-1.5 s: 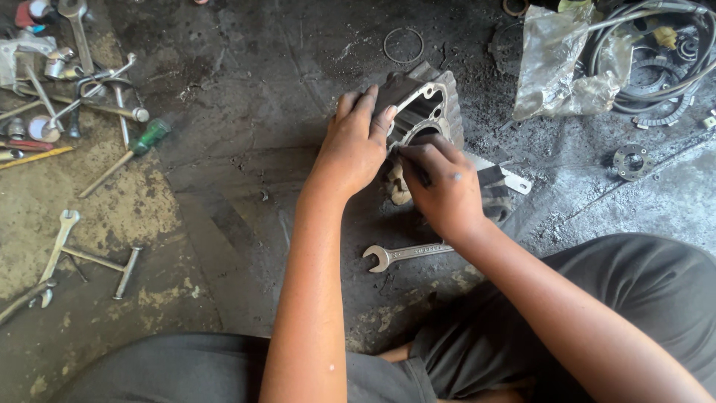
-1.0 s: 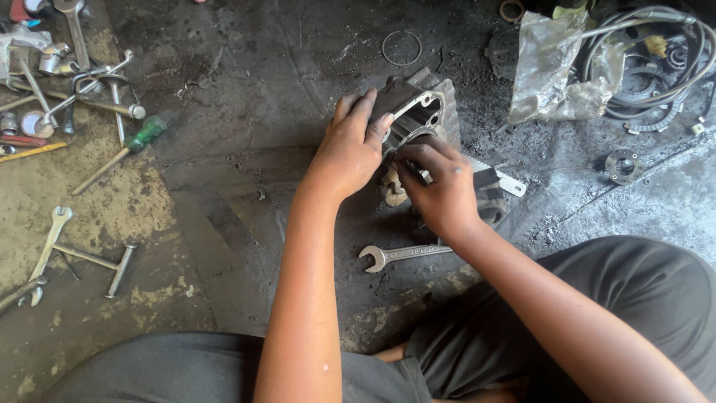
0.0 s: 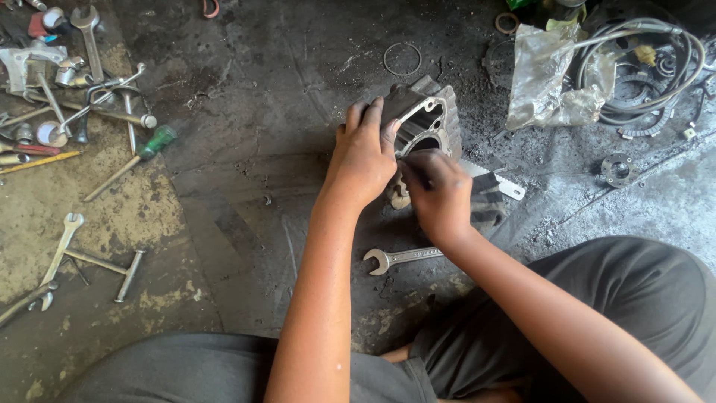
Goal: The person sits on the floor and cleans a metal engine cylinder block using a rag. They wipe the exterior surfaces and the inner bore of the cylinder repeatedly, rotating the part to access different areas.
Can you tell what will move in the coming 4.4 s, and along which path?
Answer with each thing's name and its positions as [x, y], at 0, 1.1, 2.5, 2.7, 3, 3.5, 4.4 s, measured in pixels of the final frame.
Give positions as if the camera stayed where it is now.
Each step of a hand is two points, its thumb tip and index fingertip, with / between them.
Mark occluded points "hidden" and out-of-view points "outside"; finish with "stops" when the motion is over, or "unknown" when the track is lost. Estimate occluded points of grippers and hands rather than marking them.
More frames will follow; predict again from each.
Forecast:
metal engine cylinder block: [423, 129] [420, 135] stops
dark striped rag: [484, 206] [409, 270] [437, 225] stops
right hand: [402, 167]/[408, 162] [401, 343]/[390, 345] [443, 123]/[462, 112] [434, 129]/[442, 123] [437, 133]/[438, 125] [434, 128]/[443, 122] [439, 126]/[445, 119]

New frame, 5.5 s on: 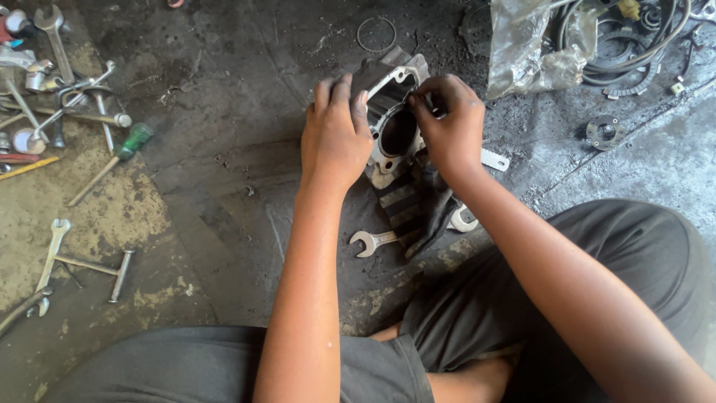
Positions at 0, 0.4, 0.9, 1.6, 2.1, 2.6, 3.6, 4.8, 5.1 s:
metal engine cylinder block: [395, 115] [386, 111] [387, 114] [387, 114] [382, 117] [382, 117] [369, 110] [360, 101] [376, 98]
dark striped rag: [416, 208] [413, 206] [416, 207] [414, 203] [411, 208] [413, 190] [452, 207] stops
left hand: [361, 96]/[348, 74] [382, 98]/[337, 75] [383, 106]/[340, 72] [383, 105]/[340, 73] [383, 107]/[339, 75] [383, 105]/[338, 78] [337, 80]/[317, 74] [320, 75]/[314, 92] [347, 75]/[317, 79]
right hand: [414, 99]/[422, 92] [411, 113]/[409, 93] [410, 106]/[416, 97] [411, 97]/[419, 91] [410, 120]/[413, 96] [412, 104]/[412, 112] [436, 128]/[443, 118] [401, 113]/[402, 96] [415, 100]/[425, 89]

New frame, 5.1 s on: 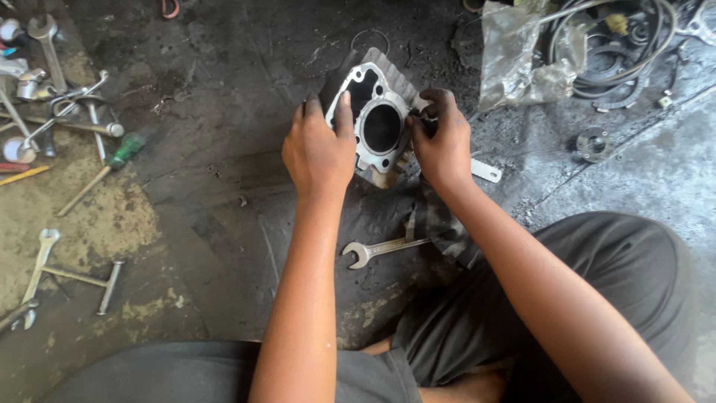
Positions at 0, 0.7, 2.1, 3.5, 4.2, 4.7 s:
metal engine cylinder block: [374, 118] [390, 121] [392, 123] [393, 121] [389, 123] [387, 123]
dark striped rag: [447, 224] [448, 220] [446, 217] [447, 214] [440, 217] [477, 137]
left hand: [345, 96]/[316, 98] [372, 100]/[334, 97] stops
right hand: [412, 119]/[423, 108] [420, 131]/[425, 124] [421, 128]/[422, 131] [421, 124]/[421, 134] [417, 130]/[422, 126] [554, 65]/[547, 62]

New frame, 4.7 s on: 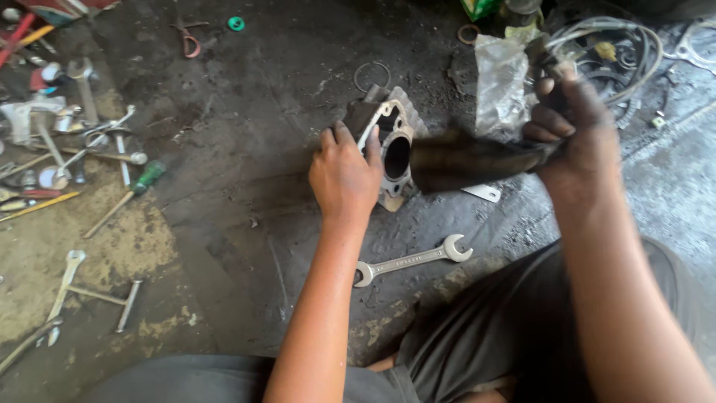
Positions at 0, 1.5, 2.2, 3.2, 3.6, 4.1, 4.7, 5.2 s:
metal engine cylinder block: [388, 147] [372, 138] [361, 141] [370, 148] [367, 156] [366, 158] [363, 154] [365, 151]
dark striped rag: [475, 159] [466, 192] [466, 195] [469, 188] [473, 193] [469, 194] [422, 210] outside
left hand: [373, 130]/[337, 124] [335, 129]/[321, 144] [320, 137]/[312, 147] [330, 158]/[309, 148] [328, 165]/[307, 155] [331, 168]/[303, 161] [326, 164]/[305, 154] [325, 155]/[308, 148]
right hand: [547, 92]/[540, 89] [390, 176]/[397, 167] [389, 179]/[395, 173] [391, 187]/[401, 183] [401, 199]/[398, 192] [393, 185]/[401, 180] [426, 163]/[424, 160] [373, 400]/outside

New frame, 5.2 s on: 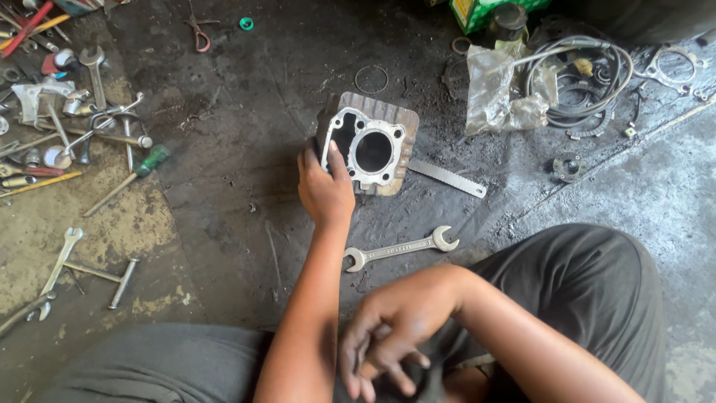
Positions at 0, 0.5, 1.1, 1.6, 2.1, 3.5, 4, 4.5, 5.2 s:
metal engine cylinder block: [368, 143] [382, 144] [358, 183] [356, 181] [358, 182] [358, 185] stops
dark striped rag: [416, 375] [403, 338] stops
flat steel blade: [447, 178] [438, 170] [442, 169] [405, 140] [407, 125] [385, 123] [411, 137] [403, 139] [431, 124]
left hand: [332, 144]/[316, 140] [346, 138]/[335, 133] [350, 147]/[323, 145] [344, 128]/[331, 134] [346, 132]/[328, 135] [348, 150]/[336, 134] [350, 148]/[335, 134] [338, 163]/[340, 134] [343, 165]/[348, 136]
right hand: [373, 357]/[359, 365] [446, 182]/[454, 161] [444, 154]/[436, 161] [417, 159]/[406, 138] [408, 145]/[405, 132] [396, 140]/[393, 127] [418, 154]/[416, 141] [409, 159]/[404, 149] [442, 145]/[441, 132]

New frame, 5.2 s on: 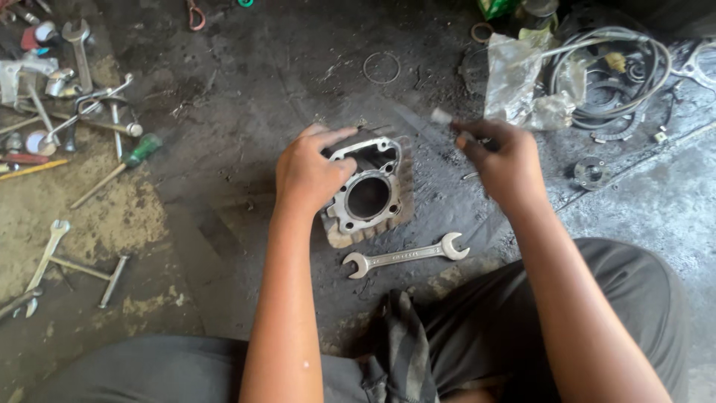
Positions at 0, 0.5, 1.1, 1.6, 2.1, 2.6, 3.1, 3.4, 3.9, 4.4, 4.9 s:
metal engine cylinder block: [365, 188] [367, 185] [366, 187] [366, 186] [368, 183] [375, 181] [372, 180] [380, 184] [387, 183] [392, 177] [394, 179]
flat steel blade: [450, 122] [423, 142] [403, 137] [477, 119] [440, 152] [434, 136] [420, 136] [425, 133] [420, 171] [427, 174] [445, 133]
left hand: [347, 162]/[353, 129] [346, 164]/[355, 129] [346, 169]/[358, 131] [347, 172]/[362, 133] [350, 160]/[310, 91] [356, 155]/[335, 144] [357, 162]/[348, 117] [363, 185]/[374, 119] [372, 193]/[387, 114] [378, 189]/[387, 106] [373, 190]/[382, 113]
right hand: [459, 141]/[458, 126] [433, 161]/[428, 145] [422, 156]/[395, 150] [473, 143]/[466, 118] [446, 167]/[438, 152] [447, 158]/[439, 135] [438, 153]/[431, 130] [436, 143]/[440, 146] [440, 176]/[450, 178] [451, 163]/[458, 169] [467, 154]/[477, 161]

